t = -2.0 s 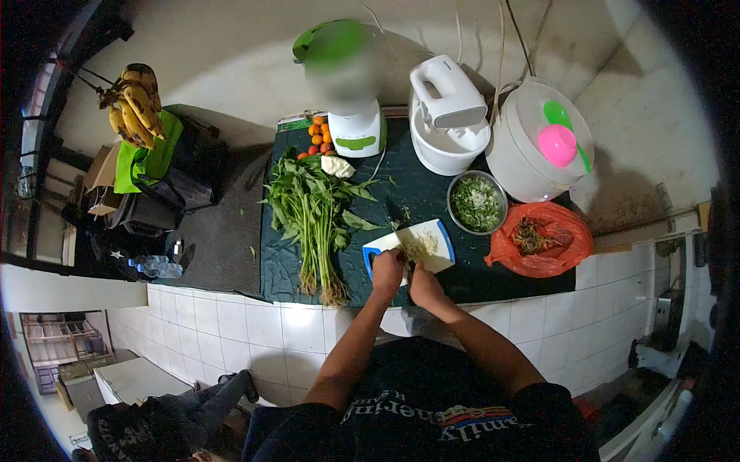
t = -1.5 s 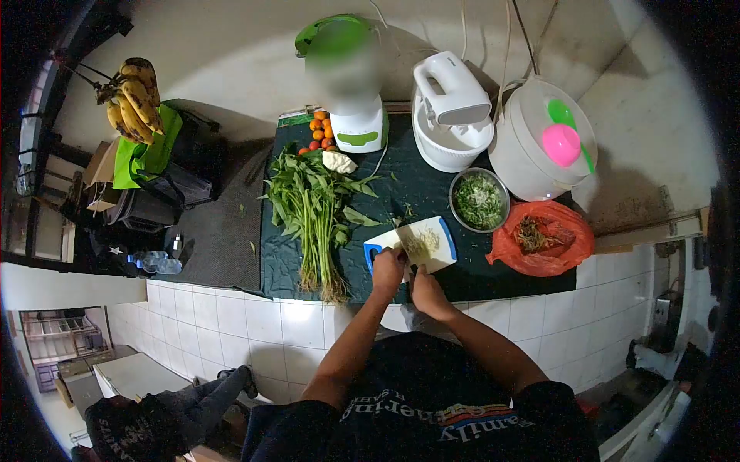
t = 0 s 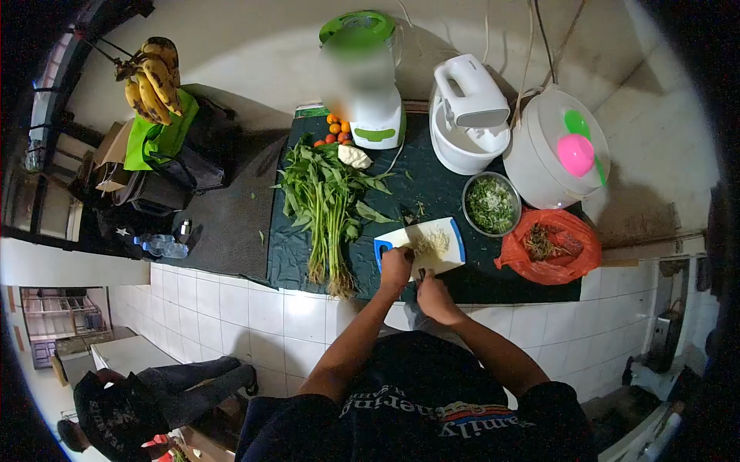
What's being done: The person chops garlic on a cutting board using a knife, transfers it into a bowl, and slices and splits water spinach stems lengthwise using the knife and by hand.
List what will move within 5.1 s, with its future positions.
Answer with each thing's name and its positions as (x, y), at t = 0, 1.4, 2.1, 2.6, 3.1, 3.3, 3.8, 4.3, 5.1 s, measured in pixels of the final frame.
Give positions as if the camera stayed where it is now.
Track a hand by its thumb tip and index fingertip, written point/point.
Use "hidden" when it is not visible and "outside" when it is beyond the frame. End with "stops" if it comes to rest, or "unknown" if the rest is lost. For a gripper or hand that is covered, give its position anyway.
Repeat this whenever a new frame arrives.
left hand: (412, 253)/(411, 253) (411, 260)/(407, 258) (411, 262)/(408, 258) (411, 262)/(407, 260) (411, 261)/(409, 257) (411, 273)/(413, 263) (408, 269)/(411, 259) (408, 271)/(413, 263) (409, 264)/(410, 258)

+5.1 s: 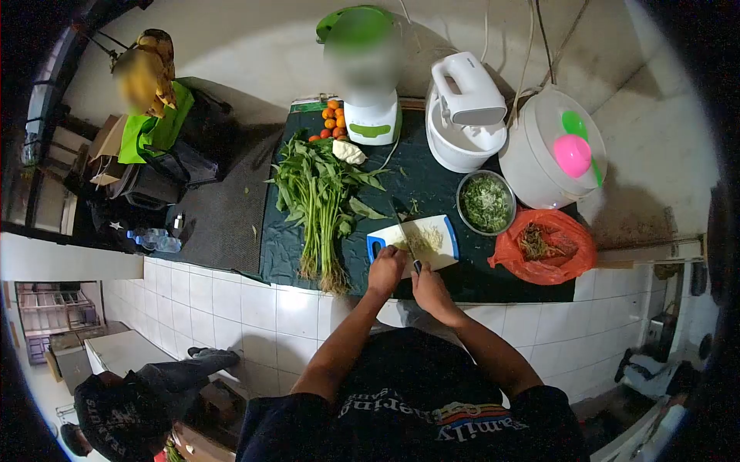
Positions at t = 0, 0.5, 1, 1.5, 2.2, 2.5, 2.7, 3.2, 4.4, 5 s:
kitchen knife with dark handle: (405, 237) (404, 235) (403, 234) (400, 233) (400, 234) (398, 231) (398, 233) (398, 232) (432, 241) (427, 276)
left hand: (402, 261)/(403, 255) (404, 268)/(406, 259) (400, 264)/(405, 252) (402, 255)/(400, 253) (400, 258)/(401, 253) (400, 254)/(399, 252) (399, 256)/(398, 252) (400, 257)/(398, 252) (402, 231)/(406, 224) (403, 215)/(402, 211)
right hand: (413, 272)/(423, 267) (411, 270)/(419, 265) (410, 272)/(419, 268) (409, 268)/(417, 264) (408, 269)/(417, 264) (407, 269)/(415, 266) (406, 267)/(416, 263) (407, 267)/(415, 264) (439, 274)/(447, 268) (443, 306)/(452, 296)

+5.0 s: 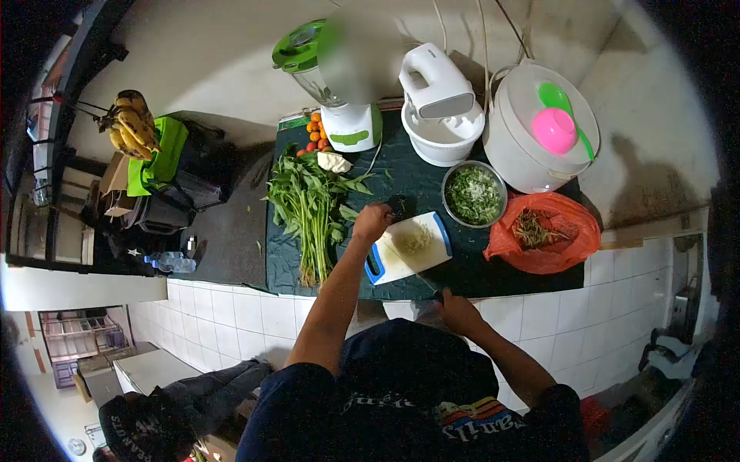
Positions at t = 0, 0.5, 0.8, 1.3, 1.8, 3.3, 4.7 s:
kitchen knife with dark handle: (419, 275) (427, 254) (422, 256) (424, 253) (420, 255) (403, 231) (397, 230)
left hand: (389, 217)/(389, 213) (396, 239)/(392, 232) (398, 248)/(397, 243) (408, 246)/(408, 243) (404, 248)/(403, 243) (404, 244)/(399, 241) (401, 245)/(395, 240)
right hand: (436, 304)/(447, 293) (437, 283)/(448, 280) (431, 284)/(442, 282) (434, 285)/(446, 283) (428, 285)/(439, 284) (413, 267)/(422, 261) (409, 267)/(416, 262)

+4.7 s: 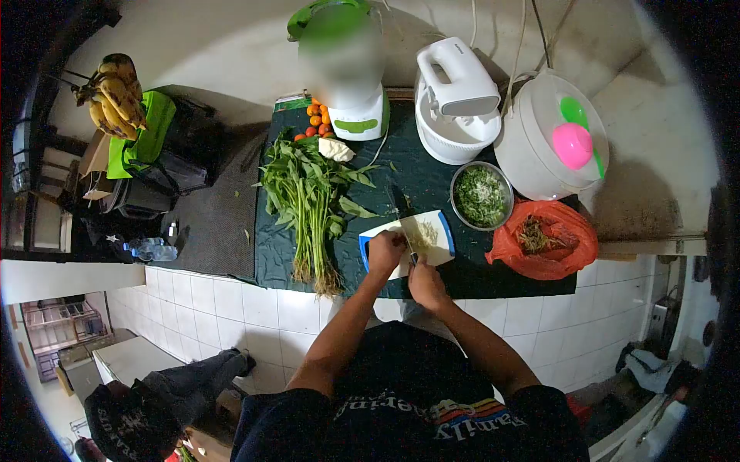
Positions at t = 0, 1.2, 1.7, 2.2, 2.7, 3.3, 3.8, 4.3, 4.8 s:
kitchen knife with dark handle: (404, 228) (400, 222) (403, 225) (404, 222) (404, 231) (403, 225) (405, 249) (425, 246) (419, 271)
white cutting board with blue ends: (407, 245) (407, 245) (407, 245) (407, 245) (407, 245) (407, 245) (407, 245) (408, 246) (393, 253)
chopped garlic: (422, 237) (422, 236) (422, 236) (423, 237) (422, 237) (423, 237) (422, 240) (422, 240) (411, 247)
left hand: (406, 243)/(400, 238) (406, 244)/(397, 241) (405, 245)/(401, 241) (403, 246)/(401, 239) (404, 245)/(402, 238) (403, 247)/(402, 240) (389, 240)/(384, 240) (365, 254)/(354, 238) (364, 265)/(357, 255)
right hand: (414, 267)/(421, 262) (411, 262)/(418, 257) (411, 261)/(421, 259) (412, 257)/(421, 254) (413, 268)/(423, 266) (410, 263)/(419, 254) (419, 282)/(430, 278) (440, 288)/(448, 281) (453, 301)/(461, 293)

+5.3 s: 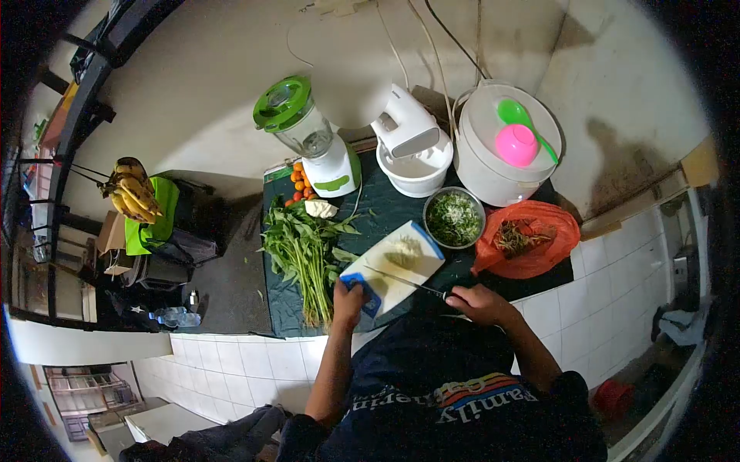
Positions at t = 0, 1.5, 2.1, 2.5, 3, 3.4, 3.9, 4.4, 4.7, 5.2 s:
kitchen knife with dark handle: (407, 283) (468, 229) (458, 233) (469, 231) (470, 234) (469, 232) (468, 223) (468, 232) (471, 227) (470, 243)
white cutting board with blue ends: (391, 270) (404, 260) (382, 292) (389, 276) (393, 270) stops
chopped garlic: (405, 253) (458, 206) (458, 206) hidden hidden hidden hidden hidden hidden hidden
left hand: (360, 287)/(357, 275) (376, 279)/(378, 266) (354, 314)/(356, 308) (364, 287)/(345, 279) (431, 232)/(424, 225) (435, 234)/(426, 228) (433, 236)/(425, 231) (436, 243)/(425, 239) stops
right hand: (451, 301)/(459, 302) (490, 245)/(497, 238) (476, 256)/(486, 261) (490, 252)/(498, 257) (487, 253)/(500, 256) (485, 254)/(497, 258) (486, 238)/(497, 239) (481, 257)/(496, 258) (490, 244)/(501, 251) (483, 263)/(493, 267)

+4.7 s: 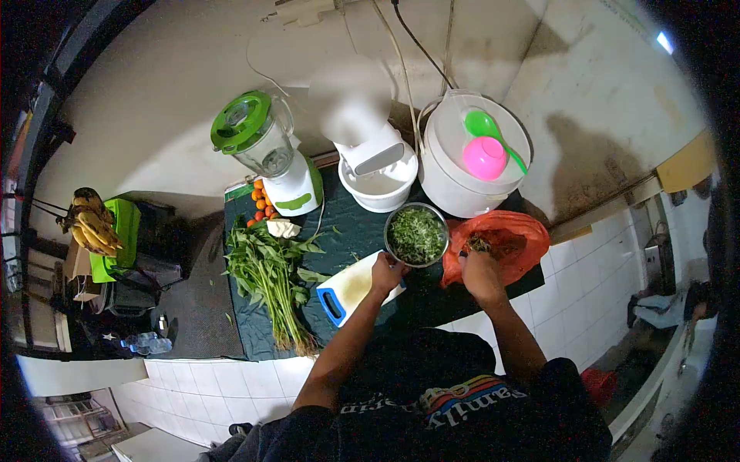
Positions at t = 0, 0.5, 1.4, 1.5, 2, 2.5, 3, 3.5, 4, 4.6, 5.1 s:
kitchen knife with dark handle: (439, 244) (439, 261) (440, 261) (436, 253) (440, 259) (441, 253) (442, 261) (450, 263) (449, 275) (441, 290) (448, 294)
left hand: (404, 263)/(391, 256) (402, 262)/(391, 257) (401, 261)/(392, 254) (401, 262)/(392, 255) (402, 263)/(391, 257) (407, 266)/(393, 263) (406, 266)/(398, 264) (344, 291)/(351, 288) (325, 290)/(325, 287) (291, 252)/(290, 244) (285, 248)/(277, 234)
right hand: (460, 260)/(470, 266) (453, 281)/(464, 283) (471, 273)/(475, 276) (460, 272)/(465, 279) (456, 282)/(465, 282) (448, 280)/(456, 272) (454, 287)/(462, 291) (459, 275)/(468, 280) (450, 287)/(458, 281) (440, 297)/(451, 296) (450, 302)/(457, 302)

